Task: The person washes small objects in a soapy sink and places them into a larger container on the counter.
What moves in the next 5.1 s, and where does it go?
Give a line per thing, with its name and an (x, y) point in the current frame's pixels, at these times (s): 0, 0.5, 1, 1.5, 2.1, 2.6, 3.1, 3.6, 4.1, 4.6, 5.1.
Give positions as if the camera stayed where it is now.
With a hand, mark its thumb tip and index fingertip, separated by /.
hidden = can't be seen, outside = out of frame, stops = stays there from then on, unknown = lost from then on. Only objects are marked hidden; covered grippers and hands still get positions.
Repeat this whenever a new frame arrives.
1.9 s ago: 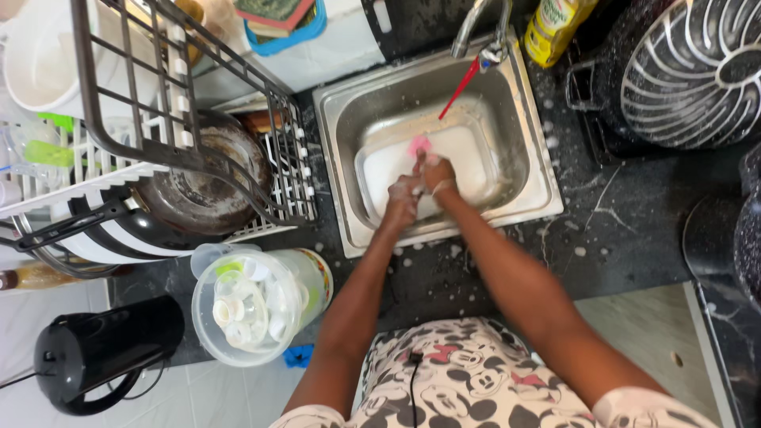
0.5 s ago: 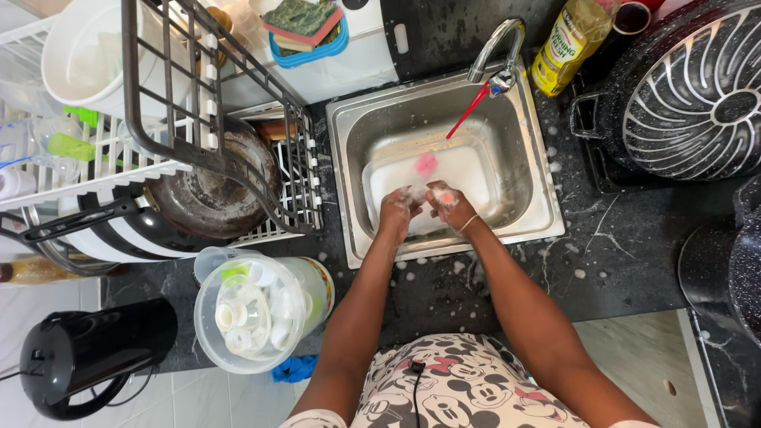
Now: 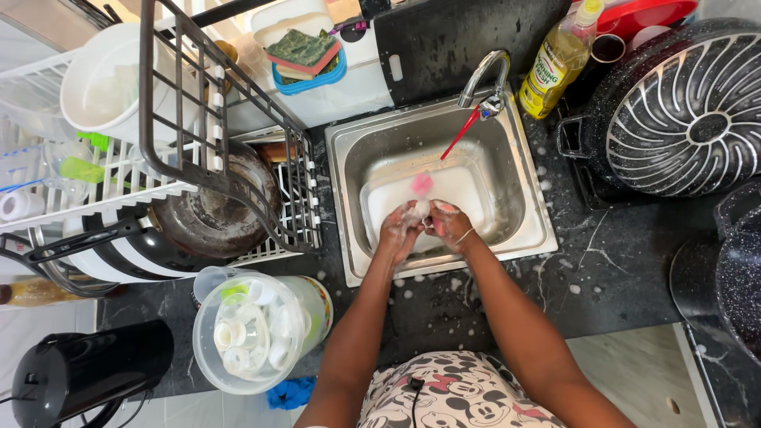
pink sponge: (446, 208) (437, 210) (437, 214) (438, 207) (417, 197) (420, 208) (417, 208) (414, 209) (437, 213) (401, 212) (416, 205)
clear baby bottle nipple: (421, 209) (413, 211) (413, 215) (415, 212) (413, 215) (400, 206) (407, 201) (396, 202) (384, 202) hidden hidden
left hand: (409, 212)/(416, 202) (409, 212)/(416, 209) (404, 210)/(412, 207) (403, 207)/(409, 212) (399, 212)/(407, 211) (391, 204)/(391, 199) (398, 201)/(404, 199) (404, 199)/(407, 193) (367, 194)/(385, 195) (388, 200)/(400, 198) (399, 197)/(409, 199)
right hand: (433, 203)/(425, 207) (420, 207)/(421, 206) (422, 208)/(424, 204) (424, 209)/(422, 203) (425, 185)/(417, 194) (408, 216)/(415, 207) (411, 228)/(408, 211) (410, 216)/(409, 205) (437, 217)/(434, 206) (414, 226)/(410, 214) (420, 208)/(417, 203)

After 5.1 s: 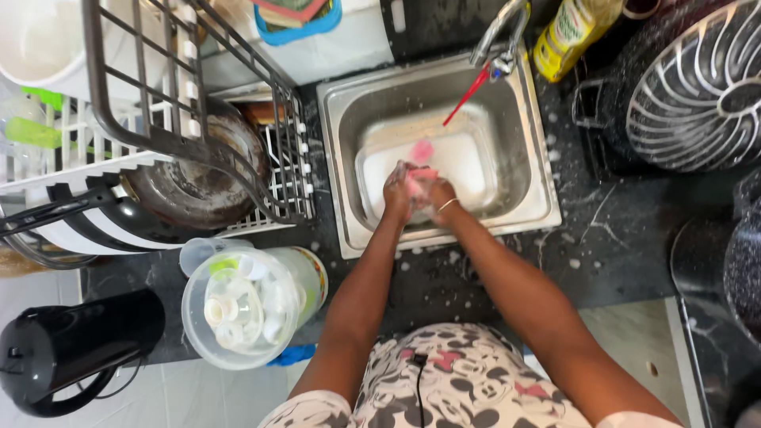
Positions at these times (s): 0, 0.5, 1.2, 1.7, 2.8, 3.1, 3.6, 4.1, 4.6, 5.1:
pink sponge: (419, 180) (417, 181) (448, 175) (433, 181) (433, 189) (423, 183) (434, 173) (441, 181) (447, 182) (447, 183)
clear baby bottle nipple: hidden hidden (406, 187) (402, 188) (418, 190) (419, 190) (413, 178) (423, 185) stops
left hand: (400, 170)/(411, 172) (405, 177)/(410, 167) (400, 185)/(398, 176) (392, 189)/(391, 182) (415, 188)/(415, 181) (416, 189)/(415, 180) (417, 189)/(404, 174) (419, 184)/(417, 178) (423, 188)/(419, 180) (418, 185)/(422, 182)
right hand: (422, 183)/(419, 177) (409, 186)/(424, 173) (443, 176)/(440, 169) (421, 188)/(433, 165) (428, 170)/(422, 172) (431, 151)/(422, 174) (418, 181)/(416, 169) (423, 180)/(418, 171) (430, 185)/(428, 171) (434, 188)/(433, 168)

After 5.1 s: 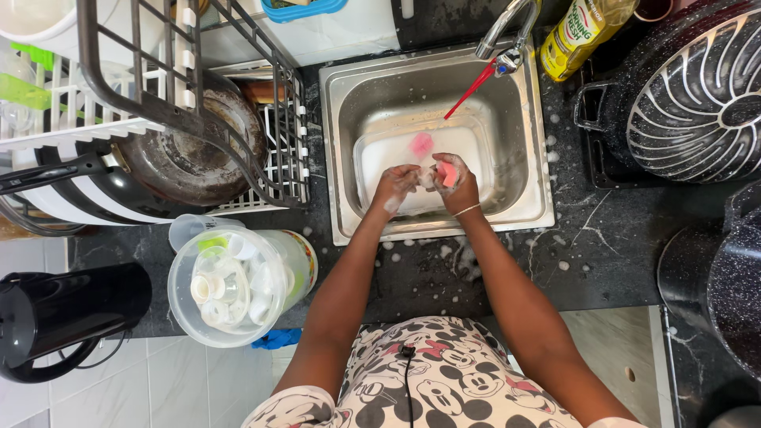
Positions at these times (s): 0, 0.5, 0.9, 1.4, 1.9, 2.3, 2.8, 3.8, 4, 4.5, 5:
pink sponge: (448, 174) (451, 175) (451, 171) (449, 171) (438, 172) (437, 174) (441, 178) (450, 175) (441, 177) (434, 185) (445, 161)
clear baby bottle nipple: (427, 177) (424, 176) (423, 170) (424, 169) (410, 164) (411, 174) (416, 180) (418, 180) (415, 181) (411, 186) (425, 180)
left hand: (418, 173)/(422, 171) (412, 167)/(419, 161) (412, 164)/(415, 156) (414, 168)/(417, 161) (403, 166)/(403, 156) (413, 170)/(414, 165) (413, 186)/(418, 169) (411, 184)/(419, 181) (408, 186)/(413, 176) (416, 183)/(414, 185) (419, 180)/(424, 176)
right hand: (434, 177)/(435, 157) (440, 175)/(436, 157) (432, 181)/(438, 152) (430, 181)/(437, 147) (415, 178)/(428, 154) (418, 173)/(427, 154) (423, 180)/(432, 161) (433, 178)/(434, 159) (427, 183)/(431, 161) (442, 183)/(433, 175) (438, 167)/(433, 156)

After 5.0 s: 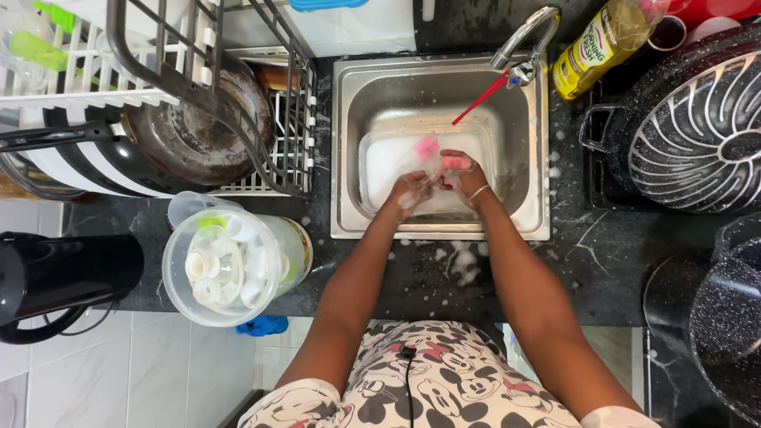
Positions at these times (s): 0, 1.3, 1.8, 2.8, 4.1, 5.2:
pink sponge: (455, 162) (445, 153) (400, 163) (459, 165) (441, 191) (462, 164)
clear baby bottle nipple: (433, 178) (412, 166) (266, 228) hidden hidden hidden
left hand: (427, 178)/(432, 175) (411, 173)/(418, 159) (279, 245)/(277, 225) (427, 185)/(426, 188) (403, 189)/(399, 189) (423, 180)/(430, 188)
right hand: (448, 167)/(444, 155) (434, 148)/(434, 155) (382, 172)/(390, 152) (450, 171)/(457, 164) (442, 193)/(447, 191) (449, 169)/(453, 159)

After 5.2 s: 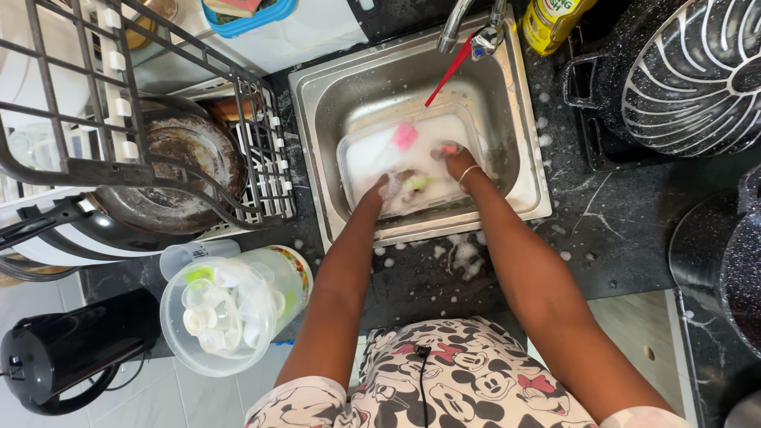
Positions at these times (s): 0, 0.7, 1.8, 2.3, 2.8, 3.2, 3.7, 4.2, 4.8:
small green bottle part: (417, 183) (410, 184) (387, 186) hidden hidden hidden (406, 190) (407, 182) (409, 170)
left hand: (411, 175)/(421, 181) (410, 174)/(416, 180) (389, 179)/(391, 187) (394, 184)/(397, 179) (403, 191)/(393, 182) (405, 199)/(403, 186) (409, 183)/(412, 175) (405, 178)/(404, 171) (407, 179)/(412, 164)
right hand: (436, 158)/(438, 147) (441, 184)/(445, 177) (423, 191)/(421, 194) (424, 187)/(424, 184) (438, 168)/(439, 169) (450, 184)/(449, 178) (447, 189)/(452, 188) (404, 172)/(411, 164) (416, 168)/(422, 167)

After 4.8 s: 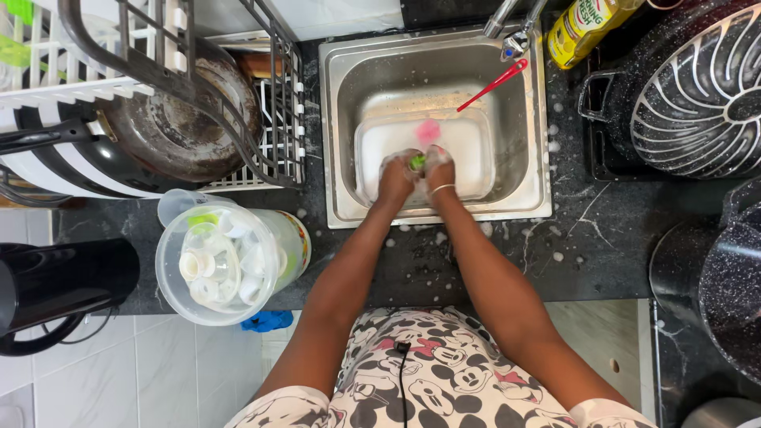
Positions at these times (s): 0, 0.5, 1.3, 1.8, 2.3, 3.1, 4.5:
pink sponge: hidden hidden (426, 164) (444, 168) (422, 163) (406, 169) (410, 164)
right hand: (421, 163)/(426, 163) (444, 175)/(446, 173) (424, 173)/(427, 164) (442, 173)/(452, 169) (417, 177)/(420, 165) (413, 171)/(416, 160) (421, 174)/(418, 160)

